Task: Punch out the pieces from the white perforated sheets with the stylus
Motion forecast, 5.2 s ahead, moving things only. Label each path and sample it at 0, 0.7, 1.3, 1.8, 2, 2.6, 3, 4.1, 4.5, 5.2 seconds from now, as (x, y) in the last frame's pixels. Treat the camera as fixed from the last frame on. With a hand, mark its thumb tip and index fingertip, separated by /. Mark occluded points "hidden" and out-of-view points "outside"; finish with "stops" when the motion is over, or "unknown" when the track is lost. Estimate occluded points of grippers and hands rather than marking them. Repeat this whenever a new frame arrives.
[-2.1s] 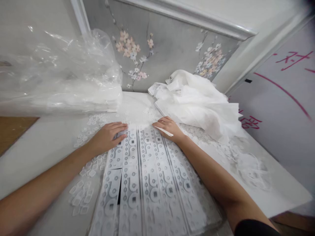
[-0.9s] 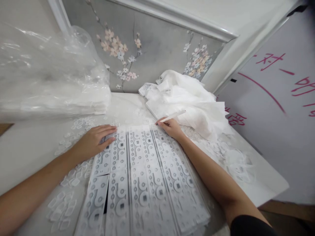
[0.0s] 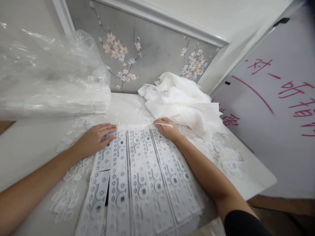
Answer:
white stylus: (163, 125) (174, 126) (171, 122) (167, 124) (168, 123) (168, 123) (168, 124) (168, 124) (179, 121) (180, 121)
left hand: (116, 138)/(118, 128) (122, 225)/(143, 185) (152, 175)/(158, 155) (159, 155)/(156, 143) (159, 155)/(156, 142) (159, 155)/(156, 143) (159, 154)/(156, 143) (159, 154)/(156, 139) (154, 128)/(156, 130) (156, 129)/(154, 132)
right hand: (157, 124)/(153, 123) (163, 129)/(160, 130) (161, 124)/(158, 127) (156, 127)/(154, 129) (156, 128)/(154, 129) (156, 128)/(154, 129) (157, 128)/(154, 130) (159, 125)/(156, 126) (166, 124)/(163, 127) (167, 125)/(164, 128)

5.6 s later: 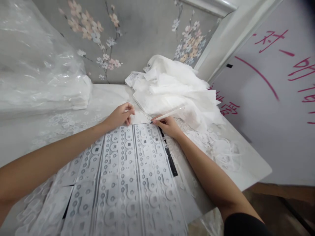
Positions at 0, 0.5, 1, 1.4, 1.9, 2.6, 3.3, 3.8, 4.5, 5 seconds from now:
white stylus: (168, 115) (169, 116) (168, 116) (164, 129) (159, 128) (165, 116) (106, 126) (88, 142) (115, 123) (107, 137)
left hand: (135, 111)/(134, 110) (157, 140)/(155, 131) (155, 143)/(154, 131) (155, 143)/(153, 131) (155, 144)/(153, 131) (154, 142)/(153, 130) (76, 154)/(82, 127) (75, 169)/(81, 139) (77, 169)/(83, 138) unknown
right hand: (154, 121)/(152, 121) (155, 121)/(153, 123) (155, 121)/(152, 123) (154, 127)/(150, 126) (152, 126)/(149, 126) (156, 118)/(153, 118) (76, 138)/(80, 134) (76, 150)/(77, 151) (98, 129)/(99, 130) (94, 145)/(95, 145)

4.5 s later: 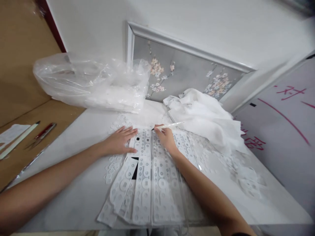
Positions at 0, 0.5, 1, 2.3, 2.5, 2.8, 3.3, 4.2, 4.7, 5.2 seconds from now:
white stylus: (166, 127) (159, 134) (156, 145) (169, 139) (165, 148) (189, 135) (180, 140) (197, 137) (190, 142) (193, 143)
right hand: (156, 127)/(153, 129) (151, 137)/(149, 138) (150, 142)/(147, 141) (163, 141)/(161, 141) (166, 143)/(159, 141) (178, 135)/(176, 134) (173, 142)/(170, 141) (188, 135)/(185, 133) (184, 142)/(181, 145) (184, 144)/(181, 144)

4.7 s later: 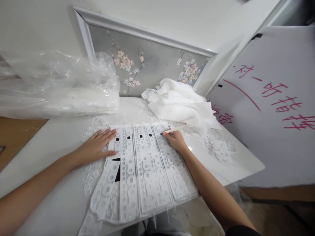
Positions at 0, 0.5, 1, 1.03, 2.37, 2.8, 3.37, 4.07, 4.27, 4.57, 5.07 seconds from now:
white stylus: (170, 131) (172, 131) (170, 131) (170, 131) (178, 129) (174, 133) (155, 129) (125, 146) (125, 147) (128, 159) (122, 170)
right hand: (164, 132)/(163, 135) (164, 134)/(161, 135) (164, 133)/(161, 135) (164, 133)/(162, 135) (172, 131)/(172, 133) (171, 132)/(167, 133) (152, 131)/(151, 132) (116, 152)/(115, 155) (116, 153)/(114, 155) (117, 158)/(113, 159) (116, 159)/(112, 161)

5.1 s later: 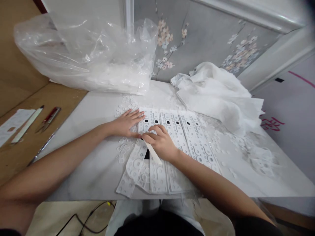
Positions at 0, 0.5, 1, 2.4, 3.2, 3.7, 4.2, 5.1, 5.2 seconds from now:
white stylus: (152, 151) (160, 128) (178, 128) (174, 135) (170, 149) (172, 134) (181, 128) (188, 125) (187, 128)
left hand: (142, 136)/(146, 116) (141, 137)/(147, 116) (145, 136)/(145, 136) (146, 136)/(145, 139) (146, 137)/(146, 138) (143, 136)/(146, 137) (144, 137)/(146, 139) (146, 137)/(143, 141) (147, 134)/(145, 137)
right hand: (147, 139)/(143, 140) (152, 129)/(149, 133) (162, 133)/(159, 136) (160, 137)/(158, 137) (162, 139)/(156, 139) (161, 134)/(158, 134) (167, 129)/(163, 133) (174, 129)/(171, 134) (175, 130)/(172, 134)

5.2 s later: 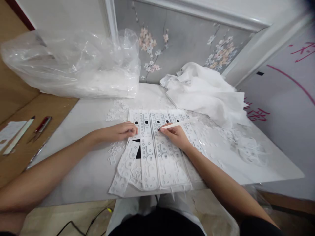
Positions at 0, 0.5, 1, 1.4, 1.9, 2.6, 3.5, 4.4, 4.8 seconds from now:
white stylus: (173, 125) (173, 128) (174, 133) (172, 149) (174, 134) (181, 129) (182, 147) (193, 128) (201, 125)
left hand: (135, 134)/(134, 137) (133, 122)/(129, 103) (141, 146)/(148, 137) (145, 161)/(155, 145) (146, 165)/(157, 148) (175, 155)/(174, 145) (175, 152)/(175, 146) (172, 137)/(175, 137) (171, 134)/(171, 136)
right hand: (162, 128)/(160, 132) (164, 132)/(162, 134) (163, 136)/(160, 135) (163, 138)/(159, 138) (166, 131)/(162, 131) (175, 132)/(173, 132) (175, 138)/(171, 137) (189, 130)/(185, 132) (188, 129)/(185, 132)

